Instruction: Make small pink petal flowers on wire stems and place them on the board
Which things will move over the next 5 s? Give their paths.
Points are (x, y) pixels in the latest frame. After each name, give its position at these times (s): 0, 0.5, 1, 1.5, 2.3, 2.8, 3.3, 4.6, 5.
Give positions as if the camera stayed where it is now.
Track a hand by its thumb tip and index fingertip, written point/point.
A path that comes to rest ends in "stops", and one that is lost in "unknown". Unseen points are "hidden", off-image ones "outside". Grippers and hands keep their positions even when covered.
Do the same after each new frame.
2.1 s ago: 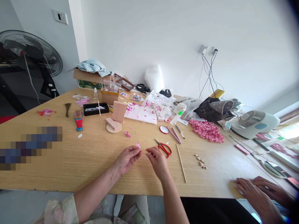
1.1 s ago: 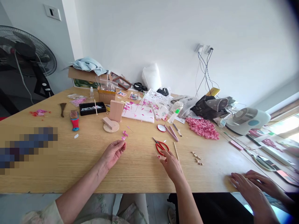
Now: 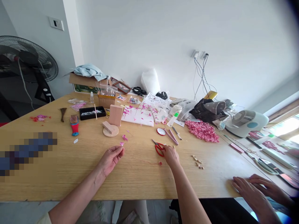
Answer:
pink petal flower on wire stem: (122, 145) (120, 143) (119, 142) (119, 142) (115, 140) (114, 140) (111, 140) (106, 139) (111, 140)
small pink thread spool: (160, 164) (160, 164) (160, 164) (160, 164) (160, 164) (171, 161) (172, 164) hidden hidden
left hand: (123, 149)/(122, 148) (121, 147)/(120, 146) (120, 146)/(119, 145) (120, 146)/(119, 145) (117, 145)/(116, 143) (115, 145)/(115, 143) (112, 144)/(111, 141) (107, 143)/(107, 140) (112, 145)/(111, 144)
right hand: (164, 150)/(163, 150) (162, 163)/(161, 164) (164, 162)/(164, 163) (166, 161)/(166, 162) (176, 166)/(173, 161) (174, 165)/(173, 162) (175, 163)/(171, 158) (171, 160)/(168, 161) (169, 155)/(166, 150)

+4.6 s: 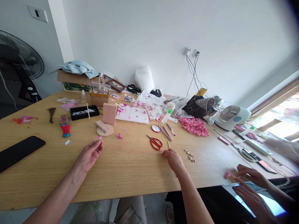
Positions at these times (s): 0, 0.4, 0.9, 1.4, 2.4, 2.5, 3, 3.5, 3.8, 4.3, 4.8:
pink petal flower on wire stem: (100, 138) (105, 140) (119, 144) (114, 140) (128, 145) (127, 145) (130, 147) (130, 150) (137, 153) (130, 145) (130, 145)
left hand: (101, 143)/(101, 140) (106, 144)/(105, 143) (120, 149)/(120, 150) (116, 145)/(116, 145) (130, 149)/(129, 154) (129, 149)/(130, 153) (130, 151)/(133, 153) (130, 152)/(133, 157) (135, 157)/(137, 160) (128, 148)/(130, 153) (129, 149)/(130, 152)
right hand: (166, 156)/(162, 156) (163, 151)/(160, 146) (124, 156)/(123, 156) (137, 150)/(137, 154) (132, 151)/(131, 155) (132, 151)/(131, 156) (133, 151)/(131, 154) (132, 151)/(131, 157) (136, 147)/(136, 150) (131, 155)/(129, 160) (135, 151)/(135, 156)

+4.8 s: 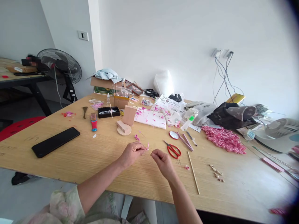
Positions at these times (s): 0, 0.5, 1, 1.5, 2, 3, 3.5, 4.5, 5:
pink petal flower on wire stem: (148, 147) (154, 158) (142, 143) (133, 147) (131, 147) (139, 144) (144, 146) stops
thin pink-tipped wire stamen: hidden hidden hidden hidden (139, 138) (145, 150) (146, 151) stops
left hand: (147, 151)/(148, 154) (152, 161)/(152, 166) (142, 147)/(142, 151) (134, 152)/(133, 157) (131, 151)/(131, 156) (141, 148)/(141, 151) (144, 151)/(146, 153) (146, 152)/(147, 154) (147, 153)/(147, 157)
right hand: (152, 154)/(152, 159) (156, 149)/(156, 155) (145, 158)/(146, 165) (160, 149)/(158, 149) (139, 138)/(140, 140) (148, 151)/(147, 152) (148, 154)/(145, 154) stops

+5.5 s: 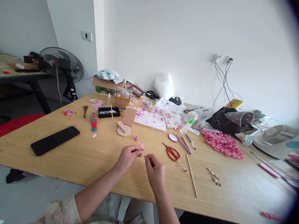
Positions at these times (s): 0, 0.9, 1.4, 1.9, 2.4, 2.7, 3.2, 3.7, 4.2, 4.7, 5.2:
pink petal flower on wire stem: (143, 146) (141, 146) (149, 157) (149, 166) (140, 146) (139, 147) (137, 149) (136, 152) (132, 150) (132, 149) (131, 145)
pink petal on wire: (136, 139) (136, 139) (136, 139) (136, 139) (136, 139) (136, 139) (136, 139) (136, 139) (136, 139) (140, 139) (144, 139)
left hand: (144, 150)/(144, 153) (141, 150)/(142, 154) (147, 161)/(149, 165) (147, 167)/(148, 173) (140, 149)/(140, 154) (139, 151)/(139, 155) (136, 154)/(138, 158) (135, 157)/(136, 161) (131, 154)/(133, 159) (132, 153)/(132, 159) (131, 150)/(132, 153)
right hand: (146, 157)/(144, 162) (147, 156)/(147, 162) (152, 148)/(151, 154) (150, 154)/(150, 161) (142, 162)/(142, 170) (143, 162)/(144, 171) (147, 165)/(147, 171) (149, 137)/(146, 137) (143, 140)/(141, 141) (145, 139)/(143, 141) (146, 142)/(147, 145)

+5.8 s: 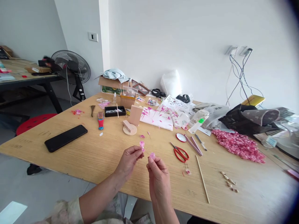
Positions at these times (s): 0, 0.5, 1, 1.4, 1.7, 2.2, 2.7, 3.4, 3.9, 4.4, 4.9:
pink petal flower on wire stem: (142, 146) (141, 144) (141, 145) (142, 146) (141, 145) (141, 146) (143, 147) (145, 149) (149, 151) stops
pink petal on wire: (152, 156) (147, 151) (147, 151) (147, 153) (146, 153) (143, 152) (145, 153) (146, 155) (147, 155) (148, 156) (153, 156)
left hand: (144, 151)/(144, 152) (143, 150)/(144, 151) (144, 151)/(144, 153) (144, 153)/(145, 154) (143, 151)/(144, 153) (144, 151)/(145, 152) (144, 153)/(145, 153) (147, 156)/(148, 155) (149, 157)/(150, 159) (151, 158)/(152, 162) (149, 156)/(150, 162)
right hand: (150, 158)/(149, 161) (146, 155)/(146, 157) (145, 154)/(145, 156) (144, 156)/(144, 159) (140, 158)/(140, 158) (148, 158)/(143, 153) (148, 158)/(144, 156) (151, 158)/(148, 156) (154, 159)/(150, 158) (155, 160)/(151, 158) (154, 157)/(153, 157)

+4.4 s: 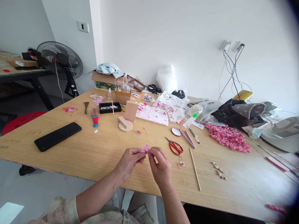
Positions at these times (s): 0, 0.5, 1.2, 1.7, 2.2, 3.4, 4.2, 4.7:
pink petal flower on wire stem: (146, 148) (145, 147) (143, 145) (146, 146) (140, 141) (141, 143) (144, 144) (146, 147)
pink petal on wire: (144, 151) (148, 150) (146, 149) (143, 147) (140, 145) (141, 148) (145, 148) hidden
left hand: (146, 153)/(147, 157) (145, 151)/(146, 156) (144, 149)/(145, 151) (144, 150)/(146, 154) (139, 143)/(140, 147) (141, 147)/(142, 151) (144, 148)/(147, 150) (145, 150)/(147, 152)
right hand: (151, 154)/(146, 152) (149, 151)/(148, 151) (147, 152)/(146, 156) (150, 152)/(147, 159) (145, 155)/(142, 161) (146, 150)/(147, 153) (147, 149)/(146, 149) (150, 151)/(146, 150)

